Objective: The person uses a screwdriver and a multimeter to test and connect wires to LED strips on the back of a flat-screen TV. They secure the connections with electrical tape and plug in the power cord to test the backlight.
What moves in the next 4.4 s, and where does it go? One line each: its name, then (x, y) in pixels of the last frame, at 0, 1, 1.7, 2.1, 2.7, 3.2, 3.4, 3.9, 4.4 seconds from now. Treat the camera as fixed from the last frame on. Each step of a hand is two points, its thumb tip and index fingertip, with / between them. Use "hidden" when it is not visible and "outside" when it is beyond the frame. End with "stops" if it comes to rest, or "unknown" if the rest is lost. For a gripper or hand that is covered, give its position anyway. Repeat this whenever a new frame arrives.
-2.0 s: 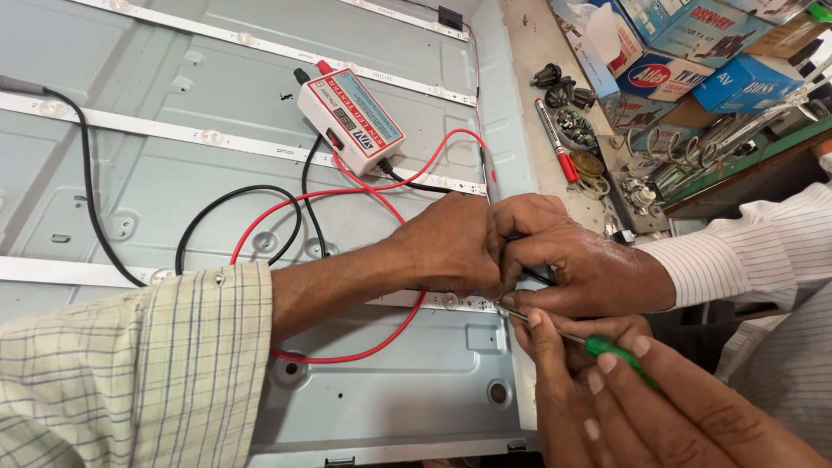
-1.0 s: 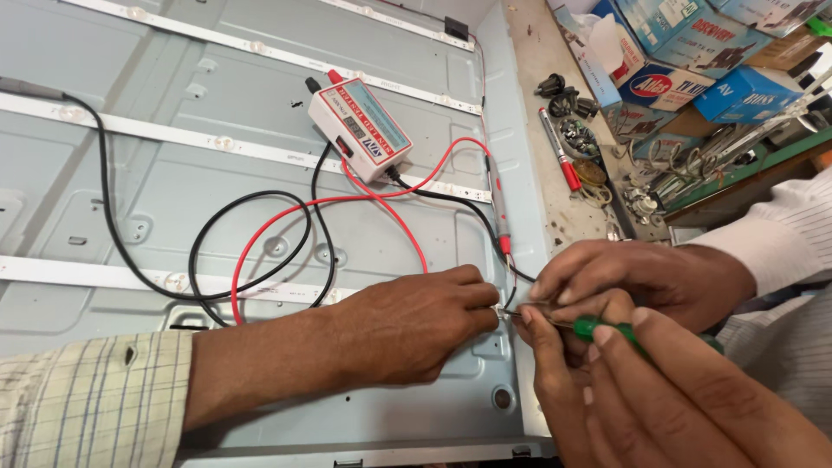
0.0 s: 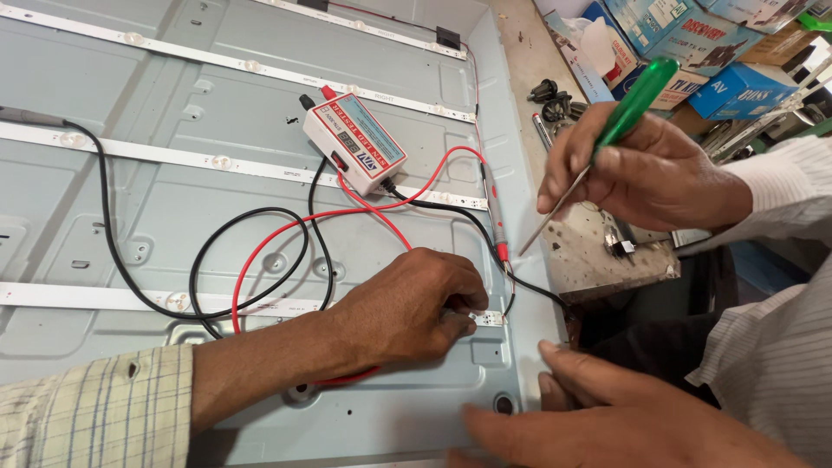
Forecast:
left hand: (465, 328)/(473, 313) (459, 311)/(470, 312) (457, 316)/(467, 316) (463, 309)/(470, 310) (465, 302)/(472, 305) (464, 297)/(471, 300) (463, 297)/(471, 300) (462, 291)/(473, 295) (462, 289)/(474, 293)
right hand: (552, 449)/(519, 421) (548, 403)/(435, 333) (544, 426)/(432, 340) (557, 350)/(469, 350) (552, 337)/(508, 314) (550, 281)/(500, 277) (539, 282)/(491, 280) (456, 253)/(441, 264) (558, 297)/(524, 285)

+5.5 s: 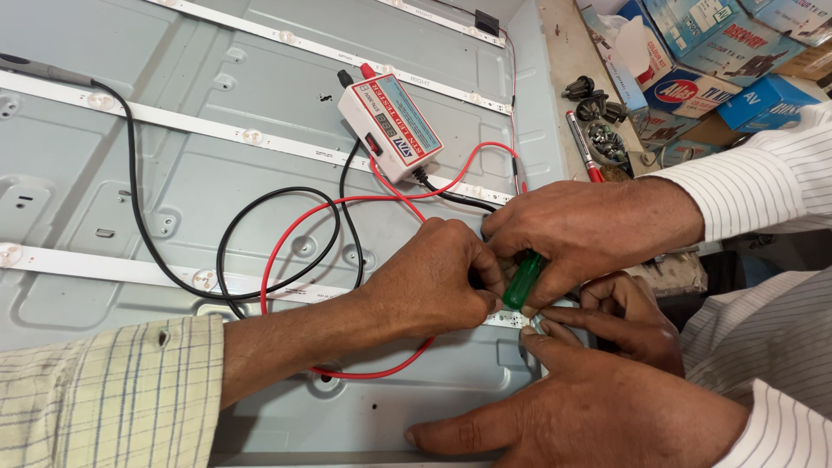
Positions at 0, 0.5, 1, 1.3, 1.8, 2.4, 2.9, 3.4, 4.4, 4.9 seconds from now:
left hand: (480, 306)/(489, 307) (491, 294)/(500, 296) (500, 287)/(509, 288) (504, 283)/(511, 285) (506, 278)/(515, 280) (515, 270)/(523, 272) (519, 264)/(527, 266) (523, 260)/(535, 263) (521, 250)/(533, 251) (512, 248)/(524, 247)
right hand: (527, 271)/(487, 270) (558, 290)/(519, 294) (502, 265)/(484, 262) (521, 270)/(495, 261) (514, 253)/(482, 249) (591, 323)/(576, 281) (590, 331)/(575, 285) (595, 321)/(572, 285) (582, 297)/(580, 277) (587, 322)/(556, 307)

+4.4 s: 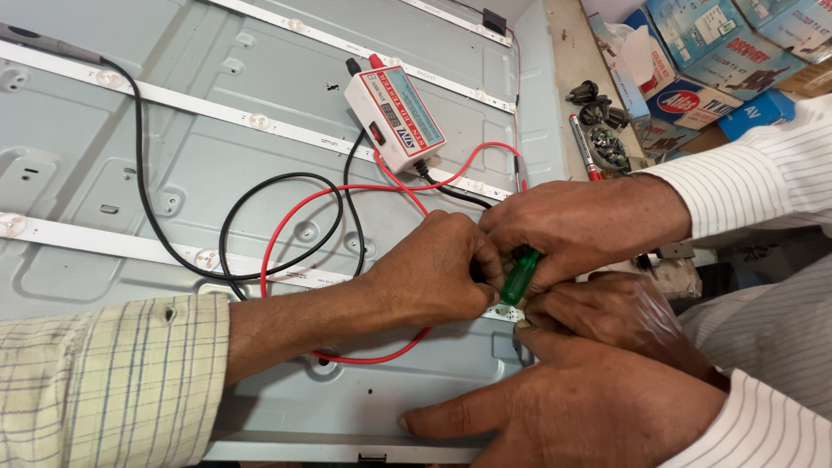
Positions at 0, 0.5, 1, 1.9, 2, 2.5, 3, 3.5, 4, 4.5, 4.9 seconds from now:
left hand: (479, 294)/(491, 295) (470, 291)/(482, 290) (470, 286)/(472, 287) (366, 251)/(410, 204) (383, 251)/(424, 219) (495, 239)/(498, 231) (482, 234)/(485, 229) (463, 243)/(466, 241) (461, 249)/(452, 235) (456, 256)/(456, 246) (453, 259)/(450, 246)
right hand: (539, 341)/(539, 321) (537, 375)/(510, 355) (550, 295)/(516, 283) (488, 366)/(449, 363) (494, 372)/(452, 373) (486, 362)/(436, 362) (467, 312)/(445, 304) (457, 338)/(431, 337) (448, 201)/(414, 206) (429, 285)/(386, 304) (439, 340)/(408, 341)

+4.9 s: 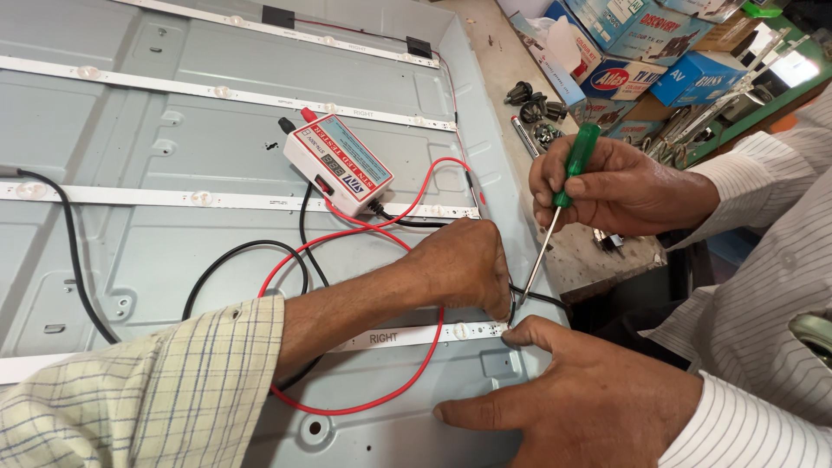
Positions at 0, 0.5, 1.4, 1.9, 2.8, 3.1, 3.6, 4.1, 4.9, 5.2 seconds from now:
left hand: (491, 318)/(482, 301) (497, 321)/(484, 300) (496, 325)/(485, 304) (490, 324)/(477, 307) (446, 235)/(457, 220) (436, 246)/(470, 232) (442, 270)/(462, 228) (443, 268)/(461, 235) (435, 270)/(454, 245) (433, 270)/(450, 248)
right hand: (509, 430)/(469, 433) (584, 180)/(570, 187) (581, 190)/(567, 199) (580, 192)/(565, 200) (550, 230)/(543, 232) (532, 314)/(516, 308) (489, 352)/(477, 344) (517, 377)/(462, 420) (521, 392)/(458, 453) (506, 422)/outside

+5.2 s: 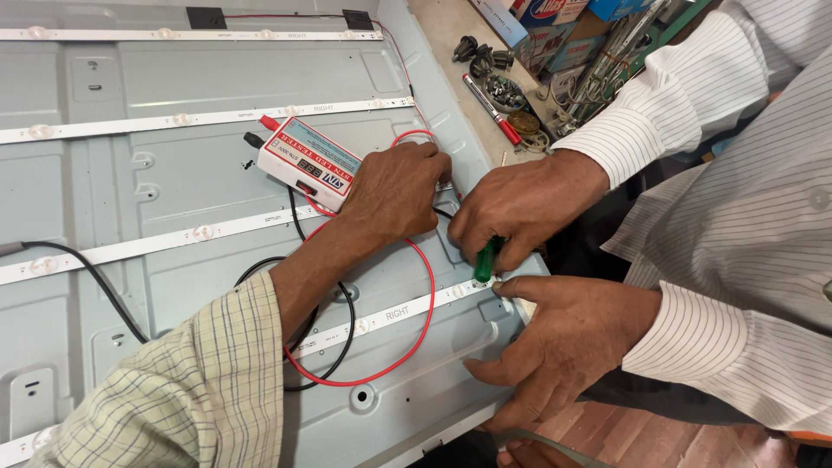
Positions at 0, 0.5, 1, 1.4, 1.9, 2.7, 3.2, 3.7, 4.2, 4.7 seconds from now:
left hand: (424, 211)/(437, 184) (424, 209)/(433, 190) (423, 210)/(432, 191) (421, 213)/(432, 191) (433, 229)/(440, 218) (432, 210)/(439, 203) (445, 198)/(460, 187) (443, 196)/(461, 183) (443, 184)/(455, 171) (428, 178)/(443, 162)
right hand: (526, 345)/(486, 401) (524, 327)/(483, 387) (523, 316)/(482, 383) (525, 358)/(490, 395) (504, 342)/(457, 384) (537, 281)/(508, 271) (506, 265)/(501, 248) (505, 262)/(502, 237) (529, 265)/(508, 250) (502, 245)/(507, 241)

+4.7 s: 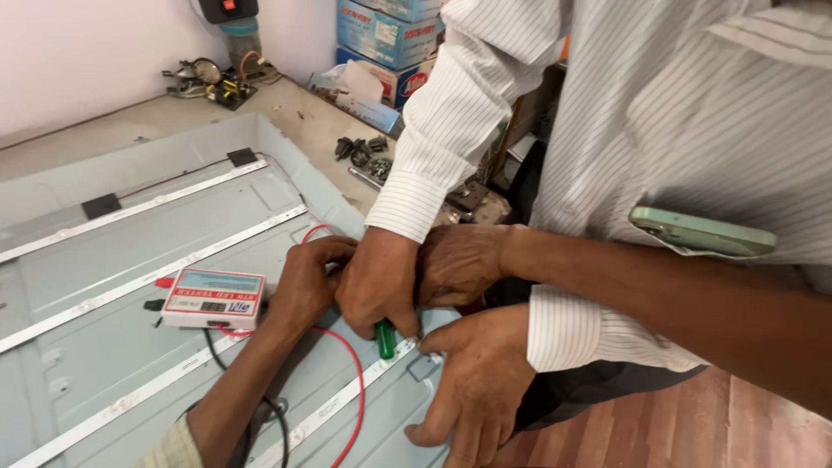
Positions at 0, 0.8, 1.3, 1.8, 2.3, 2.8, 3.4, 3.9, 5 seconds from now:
left hand: (349, 272)/(357, 253) (362, 256)/(368, 243) (361, 257)/(371, 241) (361, 258)/(371, 242) (366, 256)/(373, 243) (367, 261)/(373, 246) (371, 254)/(372, 245) (372, 256)/(374, 248) (366, 265)/(375, 254)
right hand: (433, 310)/(439, 303) (432, 303)/(432, 303) (430, 315)/(445, 306) (431, 315)/(439, 305) (421, 317)/(415, 317) (438, 302)/(435, 303) (440, 317)/(442, 305) (440, 317)/(439, 309) (436, 318)/(434, 305)

